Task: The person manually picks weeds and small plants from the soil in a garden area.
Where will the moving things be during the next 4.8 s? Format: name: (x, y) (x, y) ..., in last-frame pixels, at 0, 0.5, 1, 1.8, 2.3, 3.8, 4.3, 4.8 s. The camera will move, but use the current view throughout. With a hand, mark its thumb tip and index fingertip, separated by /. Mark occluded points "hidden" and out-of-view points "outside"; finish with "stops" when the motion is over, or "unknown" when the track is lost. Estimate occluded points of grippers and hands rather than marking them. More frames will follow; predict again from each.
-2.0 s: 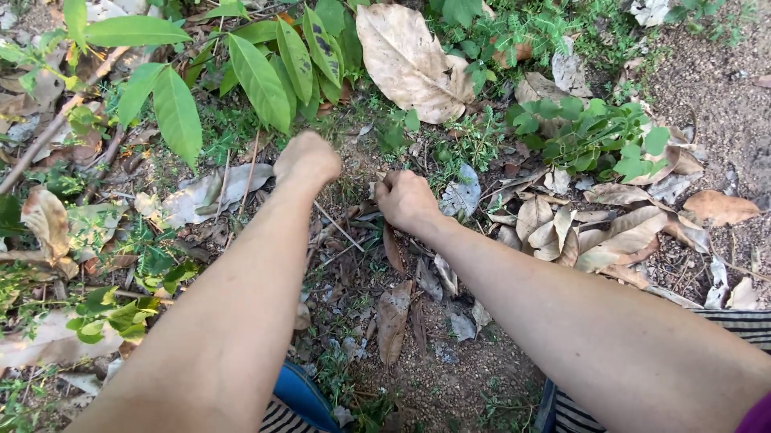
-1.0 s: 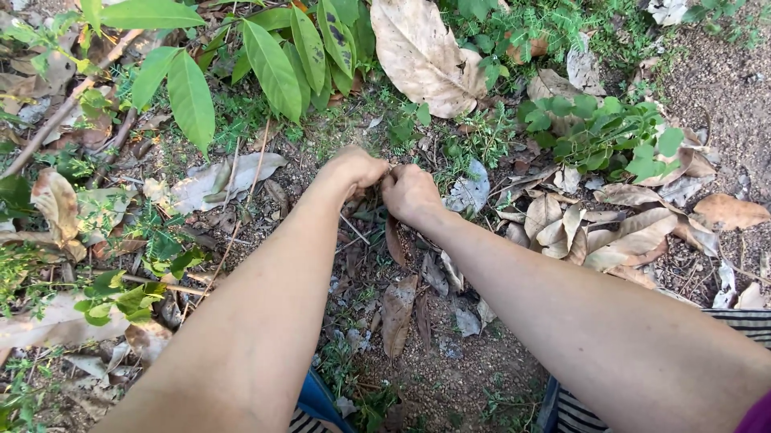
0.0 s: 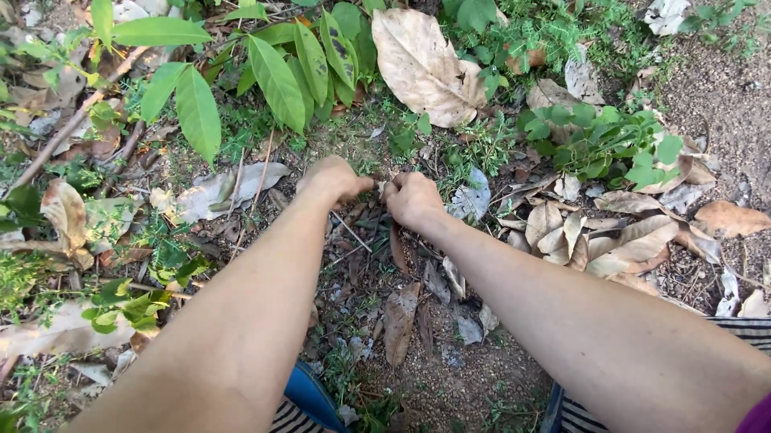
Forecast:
bunch of fine-leaved weeds: (383, 139) (399, 126) (392, 136) (395, 134) (355, 139) (355, 140) (338, 147) hidden
left hand: (369, 176)/(333, 170) (400, 126)/(391, 145) (390, 158)/(385, 170) (371, 152)/(368, 151) (361, 160)/(354, 165) (360, 149)/(346, 169) (343, 158)/(338, 157) (315, 172)/(304, 168)
right hand: (388, 187)/(391, 189) (386, 188)/(389, 192) (382, 188)/(390, 190) (380, 190)/(383, 193) (380, 191)/(379, 200) stops

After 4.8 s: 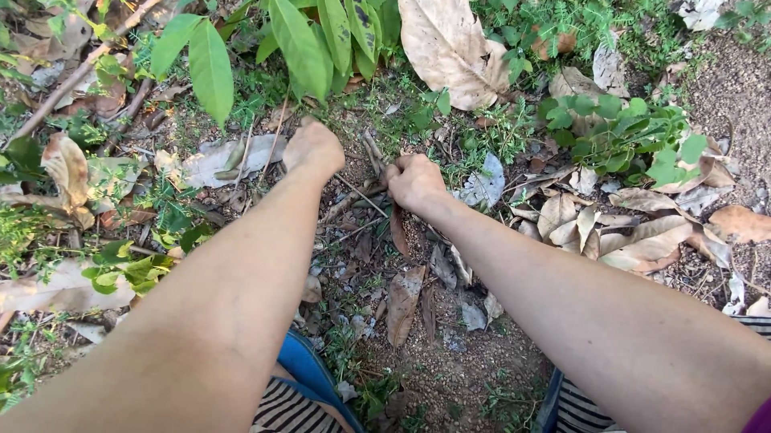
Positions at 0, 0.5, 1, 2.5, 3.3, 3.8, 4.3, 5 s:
bunch of fine-leaved weeds: hidden hidden hidden (415, 125) (384, 129) (418, 131) (163, 200) (111, 199)
left hand: (327, 145)/(316, 140) (352, 108)/(339, 95) (364, 134)/(350, 141) (408, 143)/(391, 112) (384, 152)/(355, 141) (394, 148)/(386, 165) (160, 176)/(174, 190) (126, 225)/(114, 228)
right hand: (389, 170)/(389, 177) (392, 170)/(387, 181) (374, 166)/(380, 168) (415, 160)/(406, 170) (406, 168)/(412, 142) (419, 154)/(434, 120) (212, 215)/(210, 190) (214, 220)/(223, 247)

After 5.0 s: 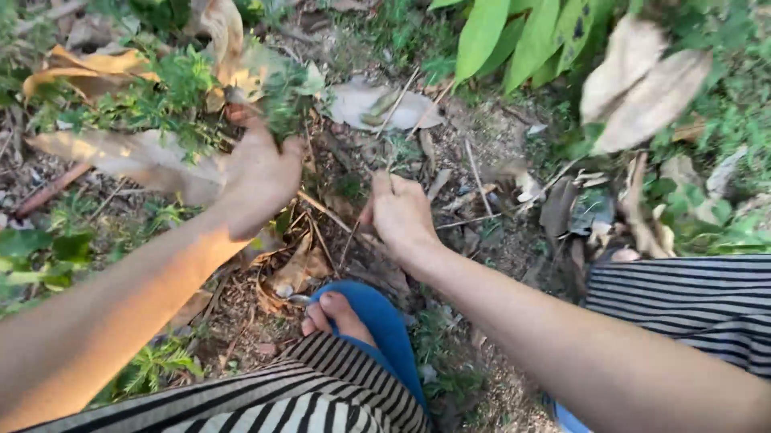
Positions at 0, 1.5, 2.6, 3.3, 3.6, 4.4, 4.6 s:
bunch of fine-leaved weeds: (283, 102) (329, 188) (285, 194) (191, 221) (165, 223) (216, 234) (205, 316)
bunch of broad-leaved weeds: hidden (377, 152) (355, 158) (327, 170) (311, 175) (290, 185) (272, 200)
left hand: (294, 139)/(265, 132) (346, 218)/(331, 206) (296, 202)/(246, 184) (224, 212)/(201, 235) (199, 208)/(220, 226) (256, 230)/(271, 245) (251, 288)/(272, 279)
right hand: (379, 170)/(369, 198) (374, 175)/(370, 177) (358, 157)/(363, 184) (316, 172)/(322, 199) (305, 179)/(311, 209) (284, 189)/(294, 213) (265, 206)/(276, 229)

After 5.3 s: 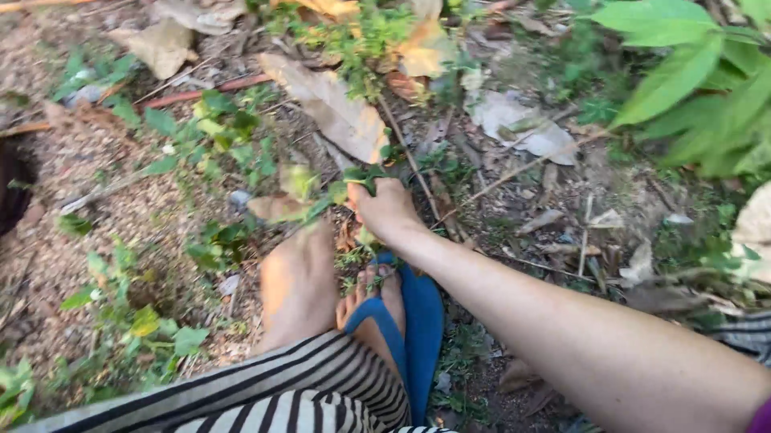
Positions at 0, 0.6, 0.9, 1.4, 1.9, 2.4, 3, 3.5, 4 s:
bunch of fine-leaved weeds: (301, 198) (290, 159) (309, 164) (223, 225) (260, 232) (286, 122) (273, 133) (326, 140) (388, 121)
bunch of broad-leaved weeds: (359, 180) (354, 186) (362, 180) (328, 197) (340, 194) (367, 179) (391, 173) (486, 125) (534, 83)
left hand: (308, 226)/(318, 244) (302, 167)/(282, 156) (321, 183)/(315, 197) (244, 229)/(229, 231) (289, 217)/(291, 213) (305, 134)/(279, 127) (286, 135)/(292, 157) (340, 157)/(341, 181) (403, 138)/(385, 117)
right hand: (350, 184)/(356, 202) (347, 190)/(352, 207) (350, 187)/(354, 201) (321, 202)/(328, 223) (332, 201)/(343, 218) (357, 180)/(361, 200) (380, 181)/(381, 202) (468, 131)/(461, 137) (520, 92)/(510, 110)

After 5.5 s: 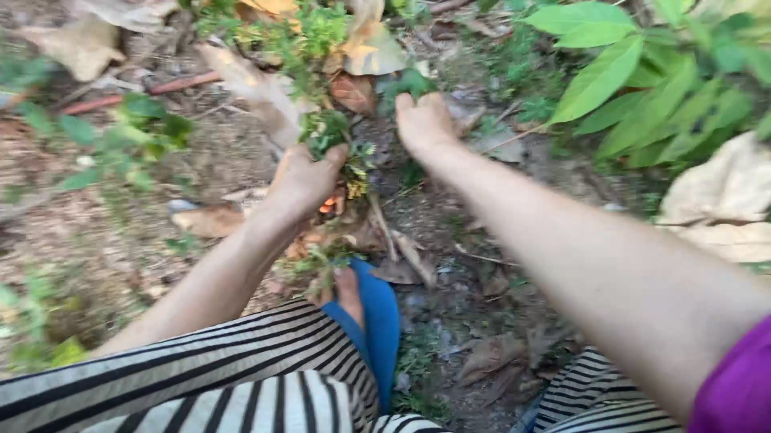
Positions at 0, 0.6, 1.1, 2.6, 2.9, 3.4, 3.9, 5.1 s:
bunch of fine-leaved weeds: (325, 135) (351, 125) (298, 104) (392, 173) stops
bunch of broad-leaved weeds: (410, 87) (416, 99) (375, 130) (442, 176) stops
left hand: (341, 145)/(340, 159) (373, 143)/(360, 151) (330, 124)/(301, 111) (400, 164)/(378, 124) (458, 183)/(441, 166) (465, 105)/(451, 74) (483, 89)/(462, 65) (510, 107)/(507, 92)
right hand: (397, 100)/(392, 108) (436, 124)/(433, 112) (383, 149)/(391, 153) (543, 120)/(587, 90) (499, 115)/(515, 115) (524, 128)/(530, 122) (534, 140)/(555, 126) (509, 133)/(515, 123)

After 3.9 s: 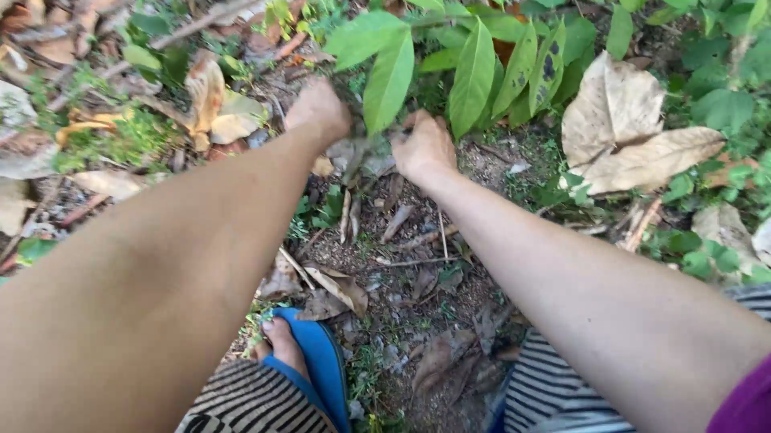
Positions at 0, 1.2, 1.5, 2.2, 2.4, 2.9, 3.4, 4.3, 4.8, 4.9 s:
long pale grey dry leaf: (361, 156) (361, 156) (351, 103) (378, 128) (387, 125) (402, 159) (454, 119) (436, 132) stops
left hand: (344, 109)/(320, 95) (373, 116)/(368, 102) unknown
right hand: (397, 141)/(414, 119) (369, 143)/(377, 131) (403, 63)/(384, 66) (422, 59)/(418, 55) (399, 82)/(423, 60) (343, 170)/(351, 162) (416, 109)/(416, 85) (405, 131)/(394, 129) (344, 132)/(334, 132) (328, 141)/(319, 143)

